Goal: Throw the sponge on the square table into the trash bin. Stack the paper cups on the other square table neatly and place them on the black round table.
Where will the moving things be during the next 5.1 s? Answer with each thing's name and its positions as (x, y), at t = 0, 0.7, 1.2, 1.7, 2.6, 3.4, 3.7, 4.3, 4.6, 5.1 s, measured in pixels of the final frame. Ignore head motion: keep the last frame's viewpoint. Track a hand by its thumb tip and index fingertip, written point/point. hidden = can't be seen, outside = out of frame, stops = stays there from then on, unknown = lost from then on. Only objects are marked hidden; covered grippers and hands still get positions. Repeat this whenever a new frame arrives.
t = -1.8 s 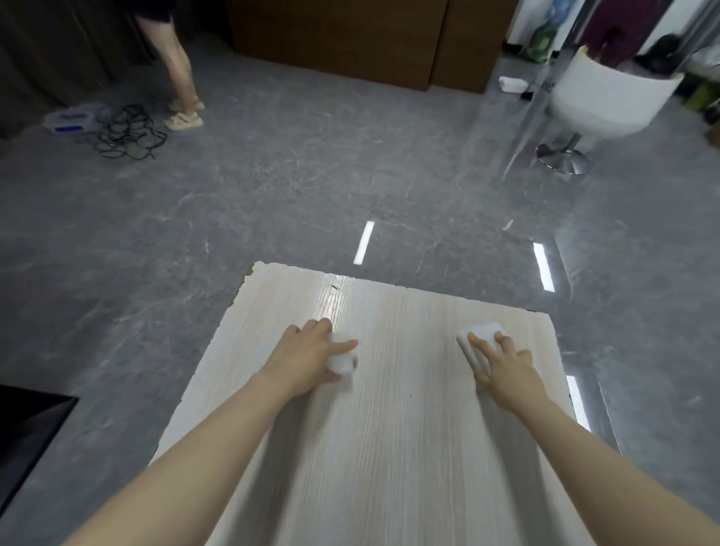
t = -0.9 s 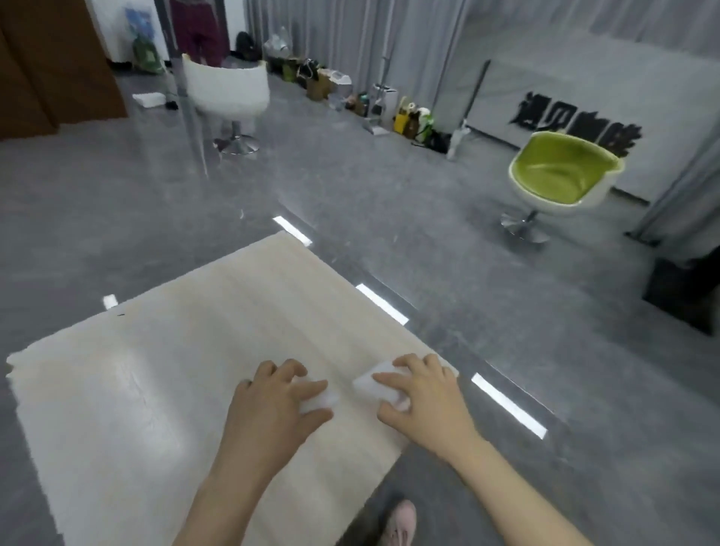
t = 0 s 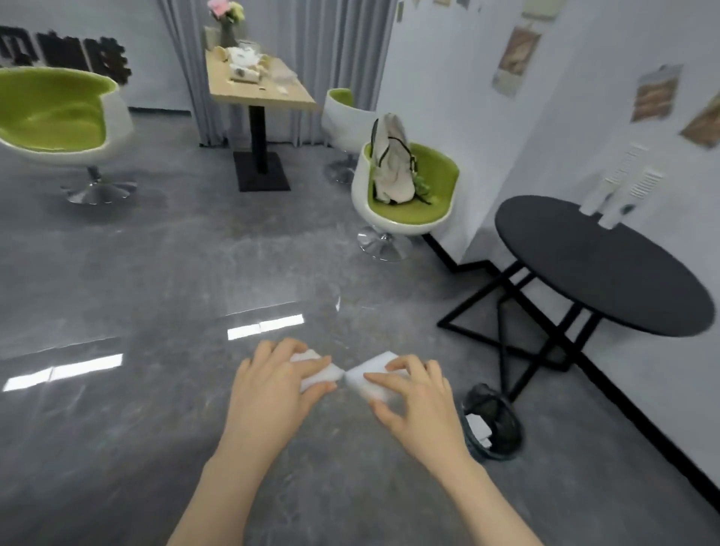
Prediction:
white sponge: (318, 369) (444, 265) (510, 279) (548, 312) (516, 371) (500, 412) (519, 413) hidden hidden hidden
white sponge: (374, 376) (487, 308) (552, 322) (581, 375) (505, 421) (507, 424) (507, 424) hidden hidden hidden
left hand: (336, 378)/(337, 349) (434, 279)/(446, 268) (514, 281)/(524, 275) (550, 316)/(560, 313) (515, 373)/(520, 374) (497, 415)/(503, 417) (509, 413)/(515, 414) (588, 392)/(591, 395) (661, 370)/(684, 381) outside
right hand: (368, 397)/(362, 372) (479, 316)/(482, 306) (541, 325)/(544, 319) (571, 375)/(581, 372) (502, 418)/(515, 422) (510, 440)/(524, 442) (518, 434)/(527, 435) (591, 414)/(600, 419) (669, 389)/(691, 405) outside

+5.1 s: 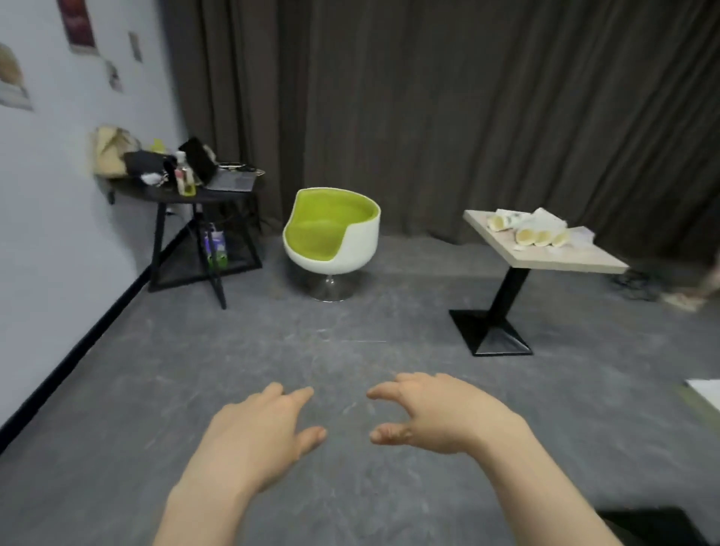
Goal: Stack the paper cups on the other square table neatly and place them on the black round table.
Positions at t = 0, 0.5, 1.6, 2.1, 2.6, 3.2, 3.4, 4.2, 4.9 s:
left hand: (335, 415)/(325, 368) (492, 348)/(478, 321) (478, 238)/(470, 231) (472, 215)/(467, 212) (480, 198)/(476, 197) (472, 191)/(474, 193) (477, 194)/(479, 196) (489, 200)/(496, 200) (506, 199)/(518, 193)
right hand: (365, 426)/(359, 381) (533, 364)/(522, 337) (512, 233)/(511, 229) (499, 217)/(500, 216) (500, 203)/(502, 202) (492, 199)/(498, 198) (498, 202)/(505, 199) (524, 210)/(524, 211) (528, 204)/(530, 198)

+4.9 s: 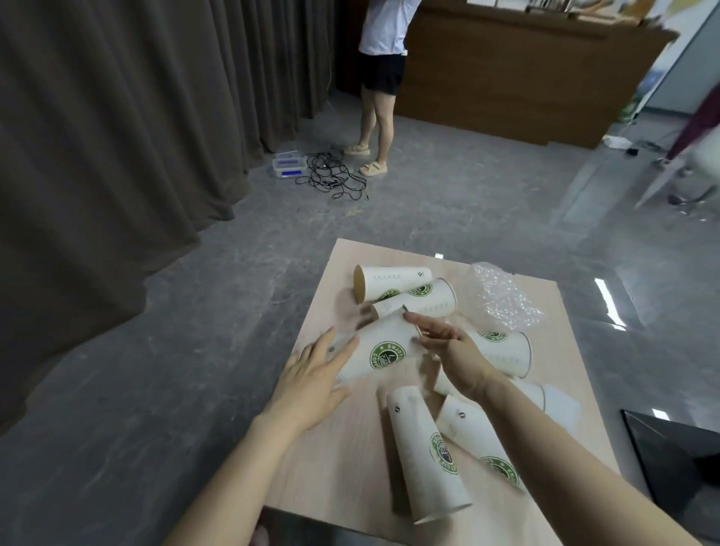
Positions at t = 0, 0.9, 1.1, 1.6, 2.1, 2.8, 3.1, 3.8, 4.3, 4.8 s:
white paper cup with green logo: (374, 348) (327, 398) (320, 404) (307, 413) (320, 403) (345, 414) (348, 419) (361, 428) (348, 424) (344, 417)
white paper cup with green logo: (428, 454) (428, 454) (421, 456) (428, 453) (458, 448) (432, 434) (429, 433) (431, 432) (417, 430) (416, 433)
left hand: (353, 381)/(358, 328) (356, 430)/(375, 350) (344, 441)/(372, 363) (328, 454)/(363, 377) (343, 443)/(372, 365) (400, 461)/(420, 374) (420, 484)/(440, 374) (439, 467)/(455, 379) (426, 460)/(438, 373) (418, 466)/(437, 382)
right hand: (421, 347)/(404, 320) (397, 425)/(426, 385) (418, 480)/(443, 447) (413, 507)/(430, 483) (482, 511)/(503, 483) (462, 459)/(467, 427) (460, 454)/(466, 422) (530, 466)/(546, 438) (528, 484)/(531, 451) (542, 479)/(565, 448)

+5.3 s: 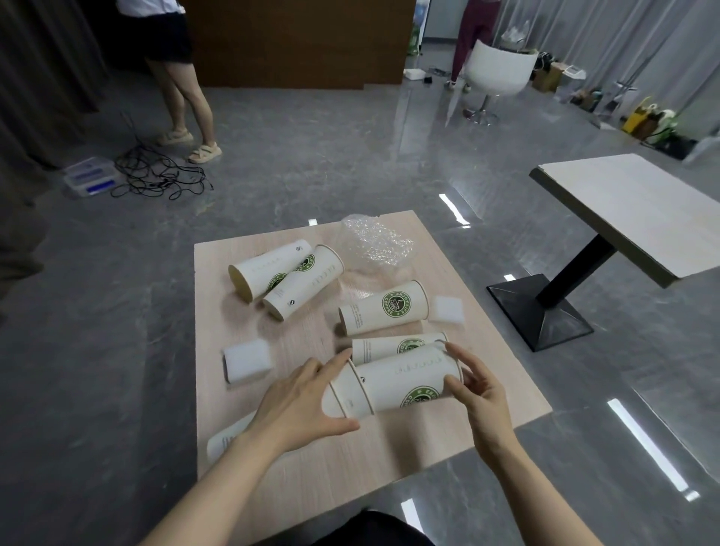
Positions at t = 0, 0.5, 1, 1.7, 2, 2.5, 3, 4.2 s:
white paper cup with green logo: (278, 420) (293, 428) (302, 430) (275, 438) (274, 439) (266, 434) (289, 431) (269, 415)
white paper cup with green logo: (350, 393) (365, 405) (369, 405) (339, 398) (337, 396) (331, 388) (354, 388) (318, 366)
white paper cup with green logo: (407, 379) (386, 396) (379, 396) (351, 388) (349, 385) (344, 377) (363, 377) (323, 358)
white paper cup with green logo: (398, 346) (398, 346) (398, 346) (398, 355) (403, 345) (385, 350) (373, 366) (332, 348)
left hand: (359, 421)/(348, 342) (375, 434)/(368, 354) (386, 431)/(375, 344) (358, 422)/(336, 340) (358, 419)/(333, 339) (351, 414)/(331, 331) (380, 409)/(352, 325) (347, 376)/(310, 308)
right hand: (441, 380)/(443, 348) (406, 402)/(408, 361) (381, 408)/(378, 370) (433, 365)/(428, 339) (439, 346)/(439, 320) (424, 344)/(415, 316) (382, 375)/(368, 350) (416, 308)/(405, 289)

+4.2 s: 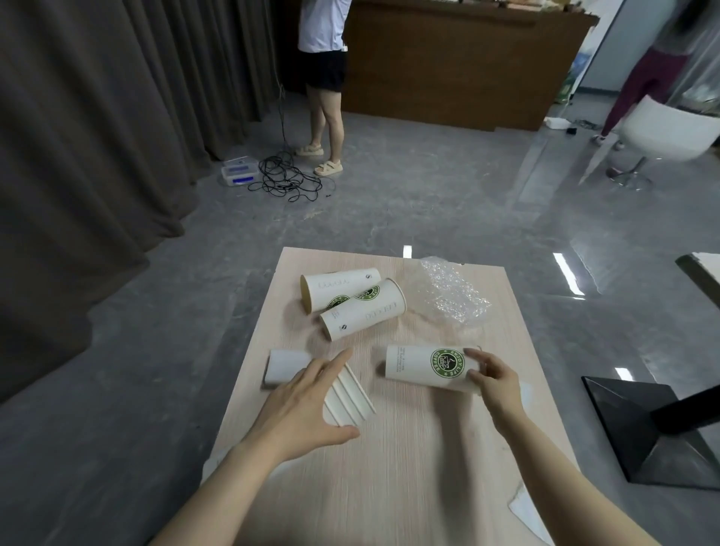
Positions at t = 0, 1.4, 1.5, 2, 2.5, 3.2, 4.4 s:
white paper cup with green logo: (274, 436) (281, 427) (281, 426) (247, 410) (219, 402) (230, 433) (233, 439)
white paper cup with green logo: (338, 405) (343, 395) (343, 393) (301, 377) (275, 364) (293, 390) (274, 392)
white paper cup with green logo: (348, 399) (352, 388) (351, 385) (309, 370) (282, 357) (300, 382) (280, 385)
white paper cup with green logo: (359, 392) (360, 381) (358, 379) (316, 362) (289, 349) (307, 376) (286, 378)
white paper cup with green logo: (433, 367) (367, 366) (362, 367) (312, 337) (278, 319) (300, 360) (260, 365)
white paper cup with green logo: (363, 310) (363, 310) (363, 310) (363, 310) (360, 310) (382, 336) (302, 363)
left hand: (363, 429)/(349, 342) (378, 420)/(346, 326) (378, 413)/(348, 322) (333, 394)/(308, 317) (306, 378)/(277, 306) (323, 406)/(296, 329) (309, 405)/(279, 321)
right hand: (470, 378)/(463, 353) (372, 375)/(363, 348) (366, 380)/(356, 353) (376, 312)/(373, 289) (387, 311)/(382, 292) (426, 328)/(416, 302) (299, 362)/(282, 338)

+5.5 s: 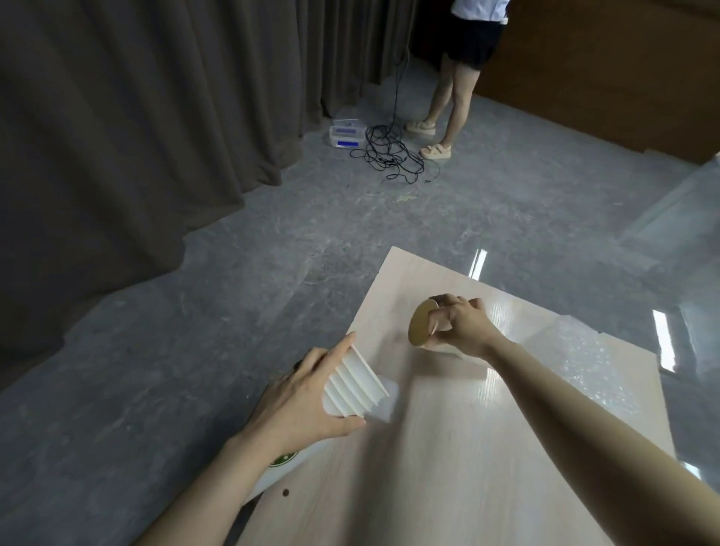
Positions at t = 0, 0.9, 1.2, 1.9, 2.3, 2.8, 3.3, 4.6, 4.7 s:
white paper cup with green logo: (290, 439) (378, 533) outside (511, 544) (508, 542) outside hidden hidden hidden
white paper cup with green logo: (336, 397) (438, 488) (464, 499) (523, 512) (524, 518) outside hidden hidden hidden
white paper cup with green logo: (344, 391) (447, 483) (474, 494) (526, 503) (530, 511) outside hidden hidden hidden
white paper cup with green logo: (352, 385) (456, 478) (484, 489) (529, 494) (535, 502) outside hidden hidden hidden
white paper cup with green logo: (360, 378) (466, 473) (495, 484) (533, 485) (539, 496) outside hidden hidden hidden
white paper cup with green logo: (369, 371) (469, 456) (498, 466) (526, 465) (535, 477) outside hidden hidden hidden
white paper cup with green logo: (447, 325) (536, 410) (524, 431) (529, 425) (544, 438) outside hidden hidden hidden
left hand: (366, 422)/(352, 330) (469, 526)/(465, 405) outside/(498, 413) (530, 464)/(506, 387) (546, 486)/(531, 405) outside unknown
right hand: (422, 345)/(426, 339) (643, 441)/(634, 433) (615, 483)/(601, 473) (581, 494)/(590, 434) (559, 507)/(615, 454) outside unknown

